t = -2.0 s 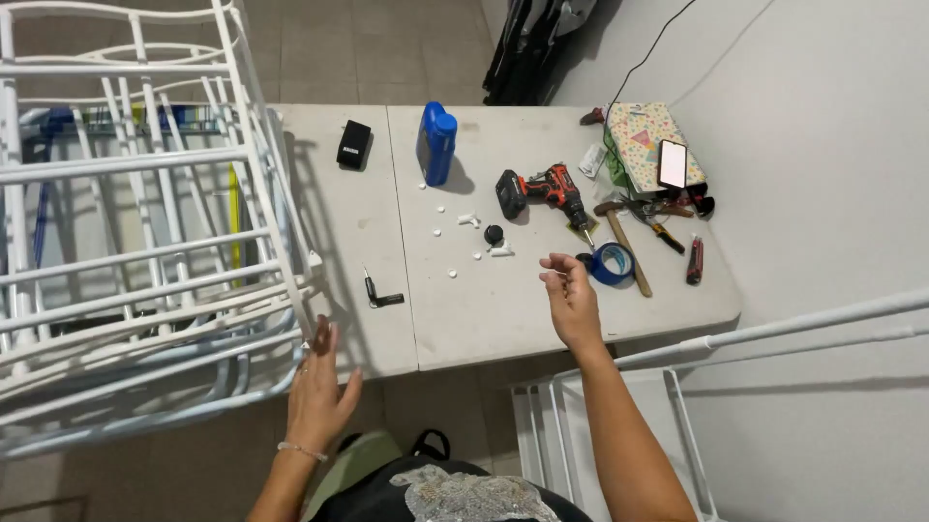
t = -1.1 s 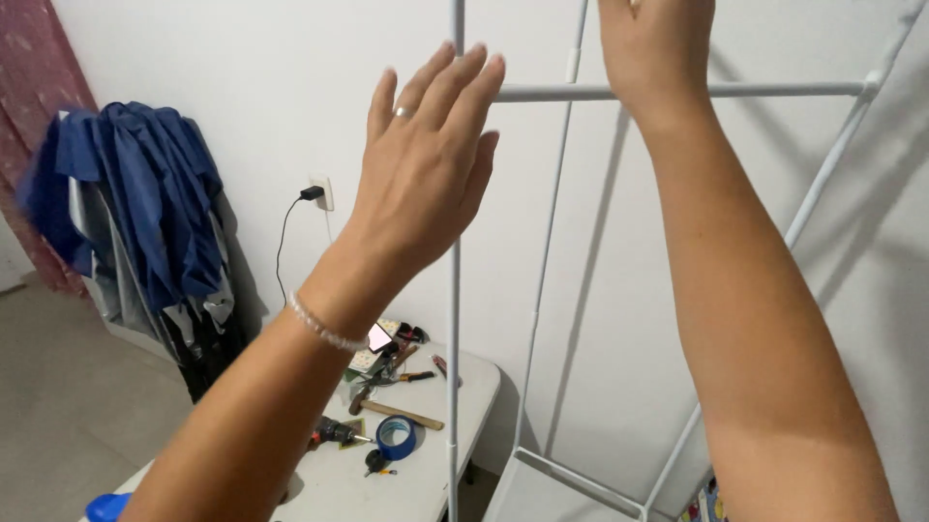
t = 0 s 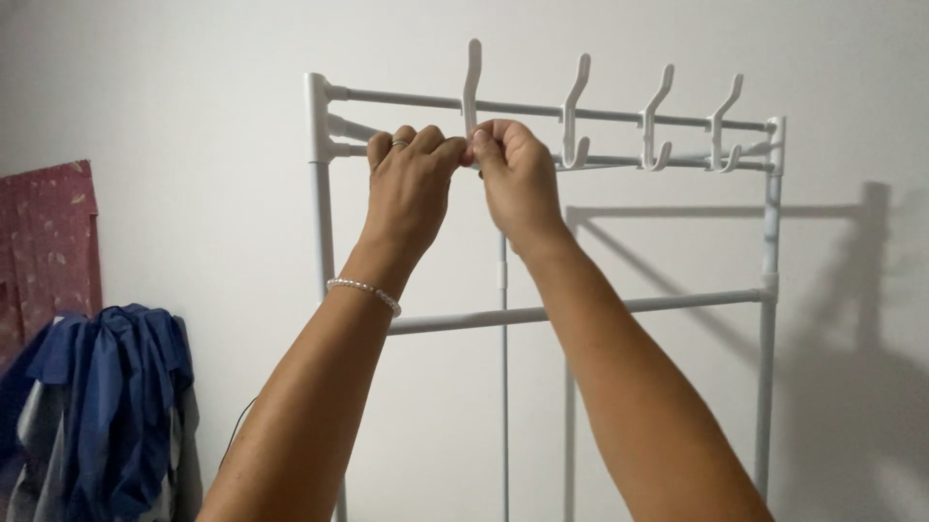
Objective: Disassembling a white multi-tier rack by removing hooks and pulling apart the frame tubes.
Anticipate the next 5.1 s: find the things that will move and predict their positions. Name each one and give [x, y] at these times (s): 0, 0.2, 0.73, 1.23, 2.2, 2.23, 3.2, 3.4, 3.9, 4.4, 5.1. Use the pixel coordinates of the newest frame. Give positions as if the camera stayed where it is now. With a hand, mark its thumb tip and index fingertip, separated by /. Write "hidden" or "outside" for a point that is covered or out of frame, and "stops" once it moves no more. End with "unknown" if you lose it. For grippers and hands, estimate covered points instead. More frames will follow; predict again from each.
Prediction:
white plastic double hook: [470, 109] [469, 106] [470, 104] [471, 101] [503, 97] [504, 96] [501, 72] [506, 104] [509, 88] [493, 98] [481, 92]
left hand: [458, 164]/[460, 165] [454, 155]/[463, 165] [430, 159]/[447, 165] [410, 113]/[434, 81] [483, 77]/[487, 82] [489, 74]/[492, 81] unknown
right hand: [479, 134]/[470, 140] [484, 134]/[473, 142] [489, 98]/[480, 131] [481, 162]/[472, 154] [500, 54]/[499, 68] [502, 54]/[504, 66] [522, 110]/[527, 157] [544, 94]/[509, 130] [521, 87]/[515, 103] [504, 31]/[512, 70] [474, 54]/[468, 82]

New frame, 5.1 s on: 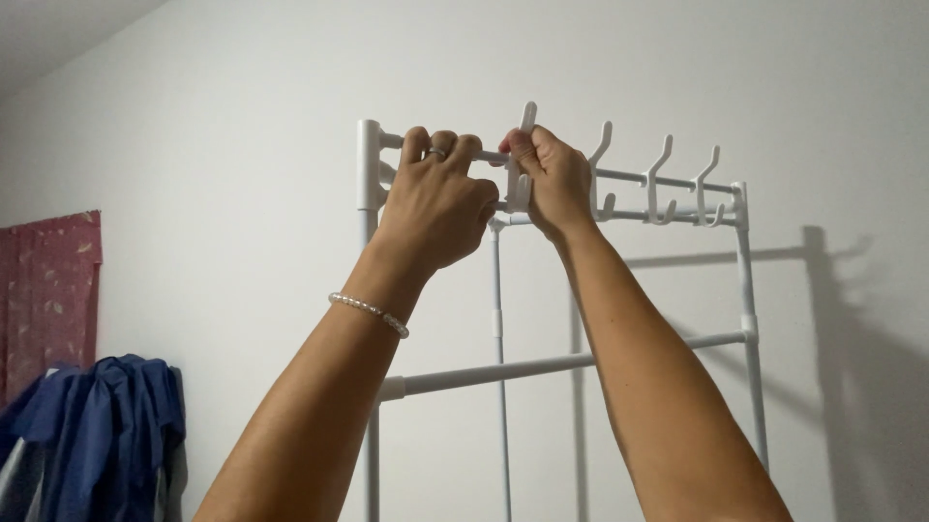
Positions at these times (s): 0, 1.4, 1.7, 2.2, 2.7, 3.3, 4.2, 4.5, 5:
white plastic double hook: [517, 162] [588, 236] [587, 247] [579, 245] [580, 246] [575, 254] outside hidden outside
white plastic double hook: [597, 171] [597, 171] [624, 176] [619, 170] [605, 165] [658, 126] outside hidden outside
left hand: [485, 210]/[485, 206] [568, 214]/[562, 216] [556, 218]/[581, 210] [543, 227]/[571, 218] [549, 223]/[577, 208] [541, 231]/[571, 211] outside unknown
right hand: [512, 130]/[503, 153] [595, 219]/[607, 214] [619, 215]/[601, 198] [642, 141]/[618, 168] [591, 143]/[581, 159] [644, 101]/[650, 98] outside outside outside

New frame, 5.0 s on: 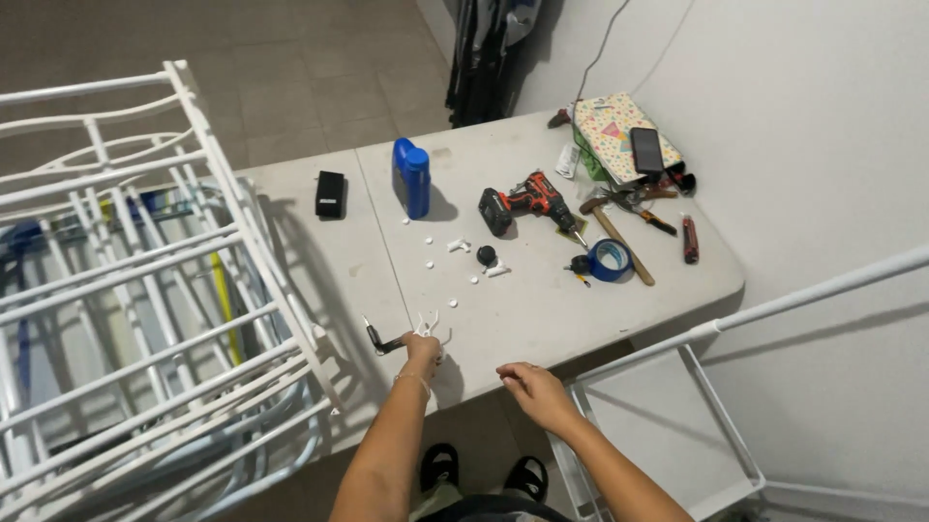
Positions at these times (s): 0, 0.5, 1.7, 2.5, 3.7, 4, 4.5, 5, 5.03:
left hand: [431, 344]/[412, 337] [462, 290]/[436, 274] unknown
right hand: [505, 381]/[498, 373] [616, 399]/[603, 377] unknown

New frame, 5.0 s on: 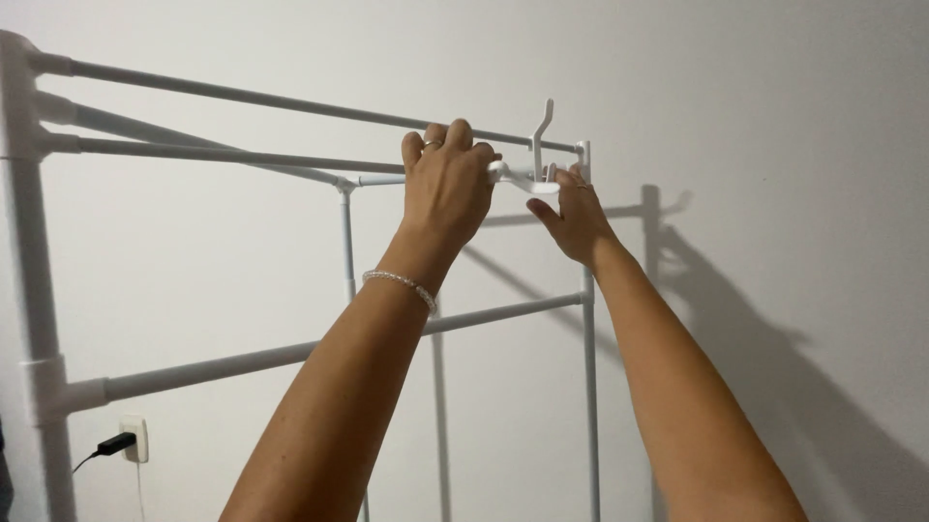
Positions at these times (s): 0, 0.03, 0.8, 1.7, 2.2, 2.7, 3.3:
white plastic double hook: [517, 180] [517, 184] [511, 208] [516, 214] [525, 212] [477, 447] outside
white plastic double hook: [539, 141] [539, 141] [539, 138] [538, 141] [561, 121] outside outside
left hand: [485, 168]/[486, 154] [487, 168]/[486, 152] [474, 193]/[493, 175] [469, 204]/[487, 196] [478, 193]/[493, 185] [479, 432]/[492, 366] outside
right hand: [529, 191]/[545, 171] [527, 192]/[541, 173] [567, 150]/[561, 147] [541, 122]/[528, 128] [603, 102]/[593, 98] unknown

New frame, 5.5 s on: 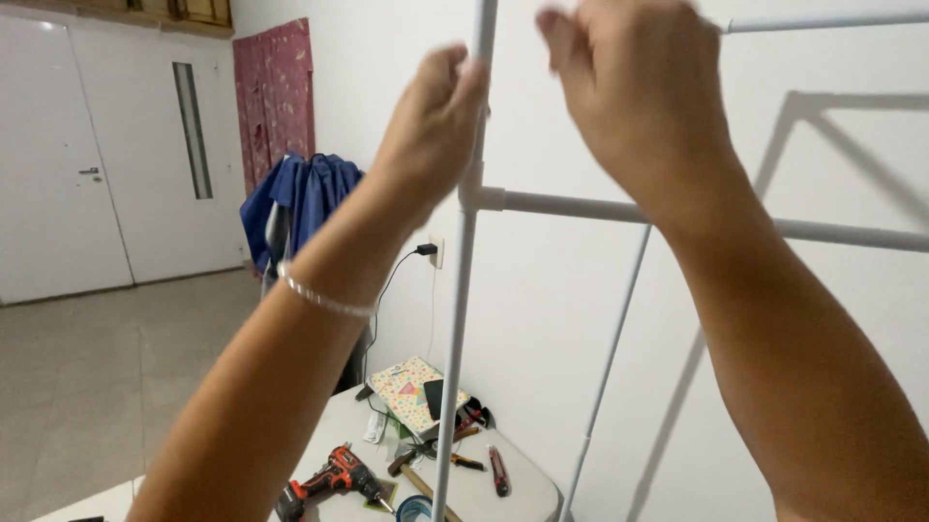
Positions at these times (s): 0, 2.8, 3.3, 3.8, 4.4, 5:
white tube rack frame: [711, 222] [656, 205] [673, 199] [725, 216] [733, 214] [731, 208]
right hand: [521, 55]/[548, 105] outside outside [685, 164]/[664, 170] [663, 165]/[645, 176] [662, 142]/[644, 145]

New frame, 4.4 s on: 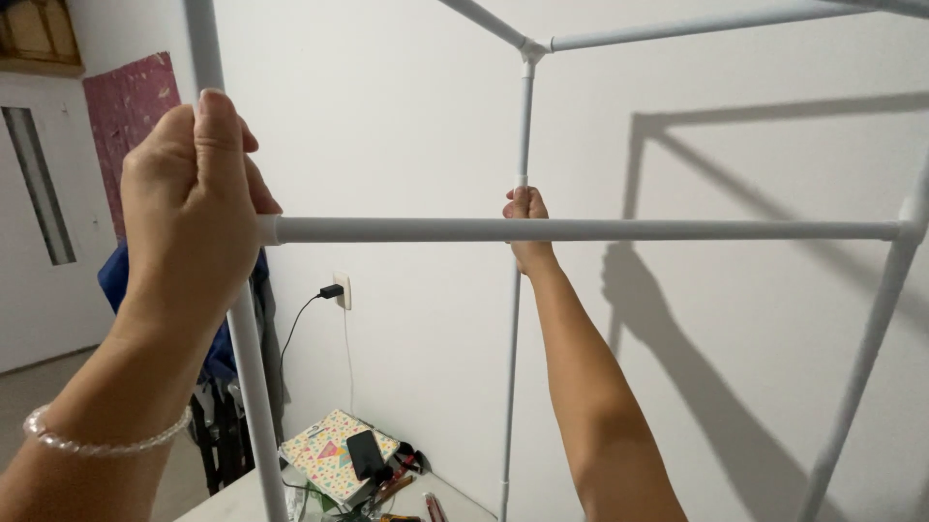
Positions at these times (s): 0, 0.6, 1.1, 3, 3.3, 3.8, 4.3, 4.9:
white tube rack frame: [588, 231] [583, 223] [571, 209] [614, 234] [536, 236] [578, 197] [484, 240] [472, 265]
left hand: [218, 97]/[257, 160] [223, 91]/[257, 151] [180, 46]/[228, 111] [626, 217]/[657, 166] [890, 280]/[781, 276] [874, 148]/[873, 167] [880, 185]/[808, 227] [622, 257]/[613, 248]
right hand: [522, 186]/[509, 199] [518, 164]/[503, 168] [544, 136]/[522, 153] [886, 228]/[865, 219] [899, 192]/[830, 203] [910, 239]/[861, 264] [595, 306]/[601, 287] [470, 243]/[460, 262]

